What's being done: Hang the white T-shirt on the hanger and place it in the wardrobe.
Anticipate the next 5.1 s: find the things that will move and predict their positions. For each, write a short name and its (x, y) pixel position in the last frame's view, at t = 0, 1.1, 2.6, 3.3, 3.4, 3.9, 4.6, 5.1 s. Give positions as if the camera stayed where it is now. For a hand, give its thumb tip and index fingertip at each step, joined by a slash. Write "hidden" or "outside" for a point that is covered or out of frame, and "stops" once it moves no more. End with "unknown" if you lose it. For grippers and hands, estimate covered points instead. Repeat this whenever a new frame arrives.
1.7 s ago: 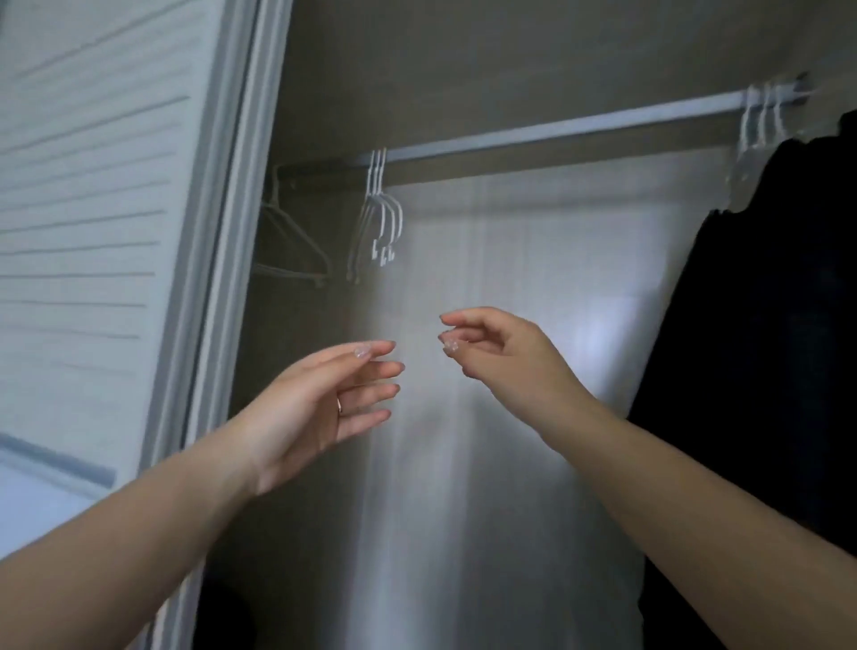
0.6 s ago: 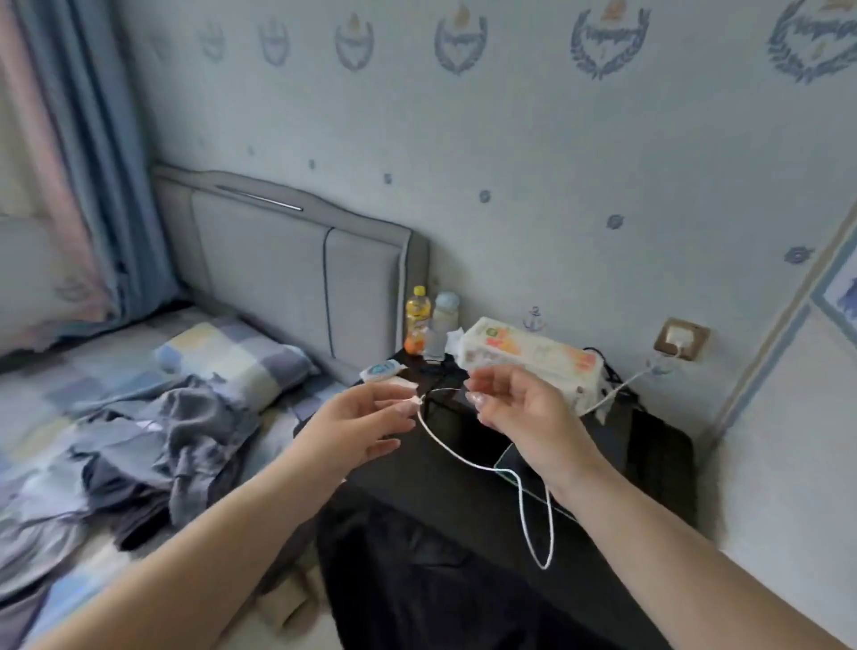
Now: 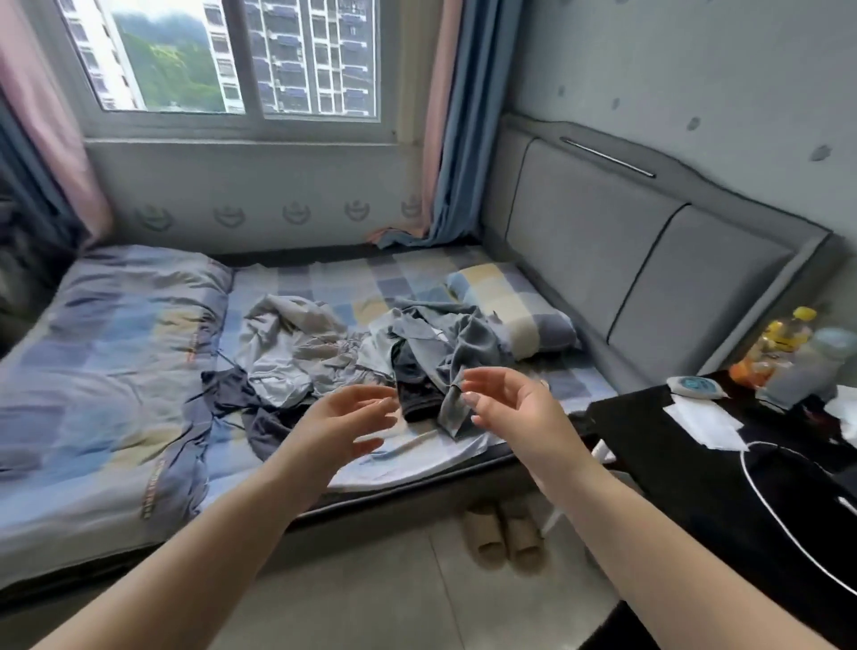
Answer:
white long-sleeve T-shirt: (272, 359) (272, 359) (272, 328) (293, 278) (295, 269) (338, 260) (616, 639) hidden
left hand: (395, 404)/(399, 395) (250, 356)/(254, 357) (267, 326)/(253, 327) (282, 232)/(284, 233) (292, 215)/(288, 219) (376, 144)/(375, 153) outside unknown
right hand: (463, 397)/(461, 376) (293, 343)/(290, 337) (290, 313)/(280, 306) (312, 207)/(298, 201) (325, 194)/(309, 185) (407, 144)/(385, 121) unknown

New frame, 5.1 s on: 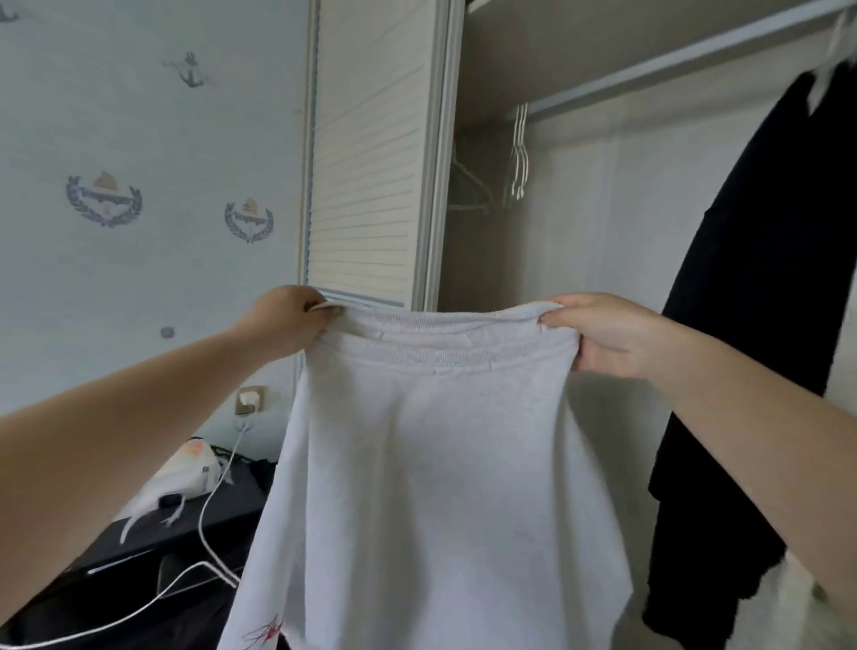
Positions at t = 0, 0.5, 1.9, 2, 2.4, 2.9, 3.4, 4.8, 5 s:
white long-sleeve T-shirt: (435, 489) (469, 358) (506, 265) (495, 262) (485, 260) (491, 260) (503, 281) (486, 348) (479, 348)
white wire hanger: (522, 163) (522, 163) (522, 163) (522, 163) (514, 171) (518, 156) (588, 168) (576, 264) (568, 270)
left hand: (333, 304)/(321, 324) (442, 264)/(447, 261) (499, 191)/(504, 190) (499, 192)/(504, 192) (499, 195)/(507, 190) (501, 201)/(510, 197) (526, 226)/(529, 230) (507, 285)/(509, 287) (510, 286)/(517, 288)
right hand: (539, 330)/(516, 317) (594, 266)/(580, 256) (564, 182)/(572, 191) (546, 154)/(547, 168) (522, 164)/(517, 174) (530, 150)/(522, 154) (612, 161)/(599, 166) (654, 230)/(642, 246) (646, 237)/(633, 252)

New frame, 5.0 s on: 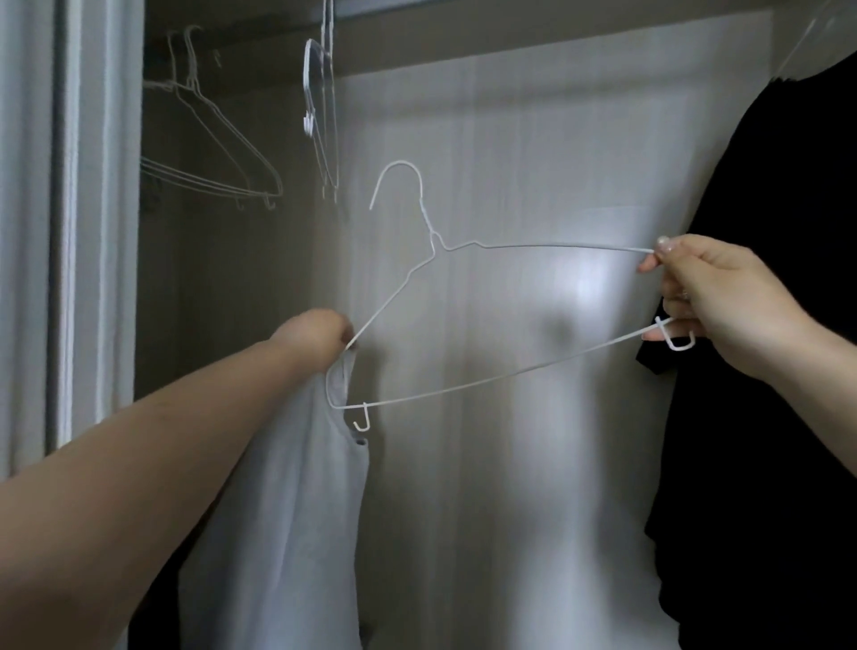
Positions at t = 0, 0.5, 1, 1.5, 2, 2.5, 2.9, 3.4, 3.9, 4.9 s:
white long-sleeve T-shirt: (288, 529) (338, 535) (413, 523) (426, 540) (424, 547) (466, 559) (456, 577) (469, 561) (481, 557) (520, 483)
white wire hanger: (482, 308) (500, 291) (474, 353) (475, 370) (430, 399) (440, 395) (442, 421) (482, 397) (507, 390) (517, 302)
left hand: (339, 341)/(352, 343) (346, 345)/(379, 337) (441, 313)/(449, 323) (442, 309)/(447, 334) (395, 339)/(404, 360) (387, 348)/(397, 368) (436, 369)/(422, 390) (418, 387)/(413, 386) (433, 365)/(436, 376) (414, 289)/(383, 330)
right hand: (654, 238)/(638, 269) (687, 222)/(670, 256) (623, 290)/(609, 320) (508, 455)/(508, 438) (535, 510)/(557, 501) (569, 488)/(588, 485) (554, 464)/(578, 461) (575, 430)/(618, 431) (566, 420)/(580, 405) (642, 364)/(618, 343)

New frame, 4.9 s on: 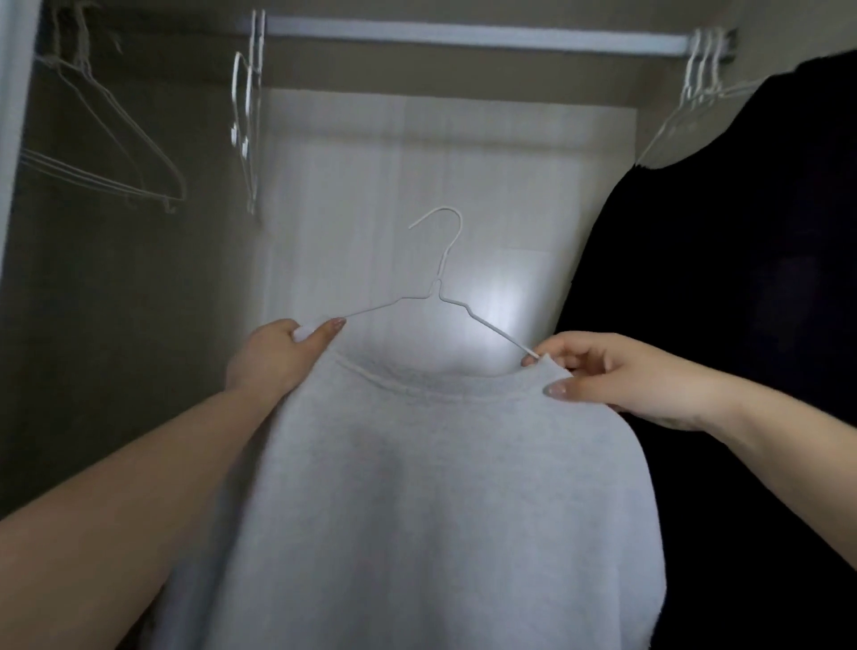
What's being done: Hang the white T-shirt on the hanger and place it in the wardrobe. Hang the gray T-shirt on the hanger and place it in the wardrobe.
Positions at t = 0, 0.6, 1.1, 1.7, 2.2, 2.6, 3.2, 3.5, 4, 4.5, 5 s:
white long-sleeve T-shirt: (435, 509) (563, 376) (628, 275) (639, 281) (656, 297) (656, 297) hidden hidden hidden hidden hidden
white wire hanger: (439, 335) (554, 202) (653, 78) (657, 130) (714, 66) hidden hidden hidden hidden hidden hidden
left hand: (337, 315)/(301, 355) (528, 234)/(494, 226) (718, 148)/(691, 126) (730, 178)/(711, 153) (580, 209)/(587, 215) (377, 408)/(379, 400) unknown
right hand: (544, 395)/(525, 376) (640, 241)/(619, 237) (695, 98)/(704, 94) (677, 129)/(678, 132) (623, 72)/(622, 42) (412, 350)/(423, 325) unknown

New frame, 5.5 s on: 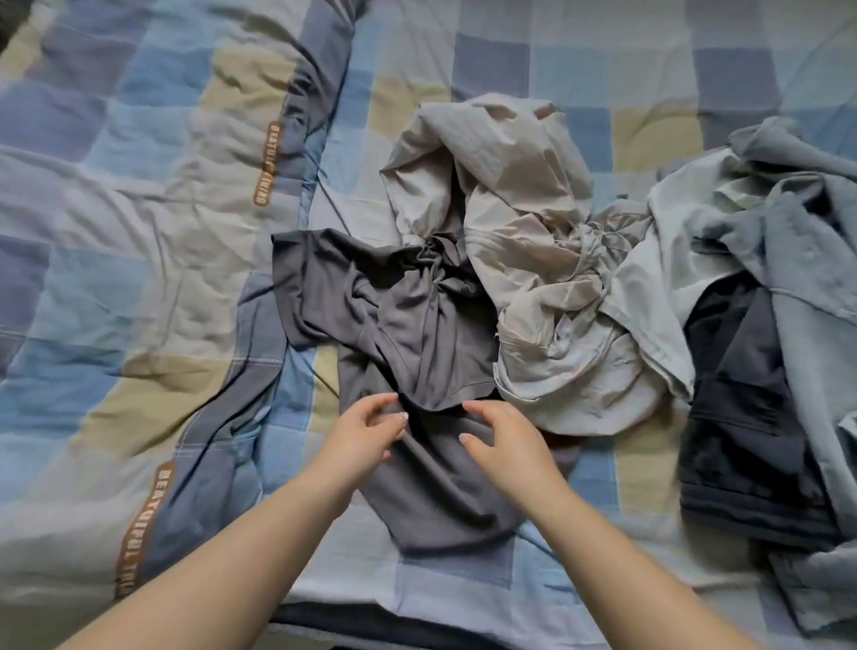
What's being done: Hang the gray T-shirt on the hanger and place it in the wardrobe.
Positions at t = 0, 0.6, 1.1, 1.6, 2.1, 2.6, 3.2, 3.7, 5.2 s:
dark gray printed T-shirt: (408, 382) (415, 385) (556, 493) hidden hidden hidden hidden hidden hidden
left hand: (402, 417)/(402, 398) (438, 404)/(428, 389) unknown
right hand: (462, 435)/(462, 400) (447, 387)/(448, 383) (721, 82)/outside unknown

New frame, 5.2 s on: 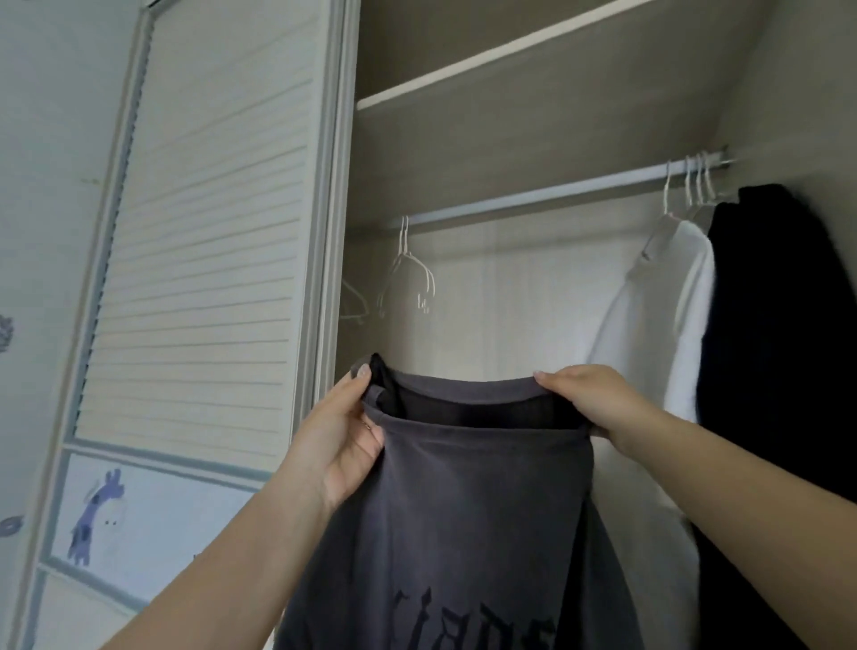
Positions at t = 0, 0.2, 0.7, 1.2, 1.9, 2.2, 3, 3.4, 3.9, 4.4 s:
dark gray printed T-shirt: (469, 529) (458, 467) (401, 384) (391, 370) (392, 378) (407, 409) (426, 583) (415, 603) (421, 599) (470, 589)
white wire hanger: (412, 279) (412, 279) (412, 279) (415, 285) (435, 274) (466, 302) (489, 463) (484, 475) (492, 475) (476, 490)
left hand: (375, 371)/(385, 367) (380, 337)/(393, 330) (407, 297)/(418, 292) (398, 290)/(406, 287) (403, 305)/(414, 301) (413, 339)/(425, 333) (441, 451)/(442, 454) (429, 489)/(430, 456) (434, 480)/(439, 455) (499, 466)/(496, 444)
right hand: (529, 372)/(535, 397) (507, 346)/(522, 367) (454, 280)/(455, 295) (420, 263)/(412, 270) (432, 256)/(426, 258) (460, 293)/(457, 297) (578, 463)/(557, 470) (620, 474)/(596, 467) (634, 478)/(608, 469) (582, 493)/(563, 488)

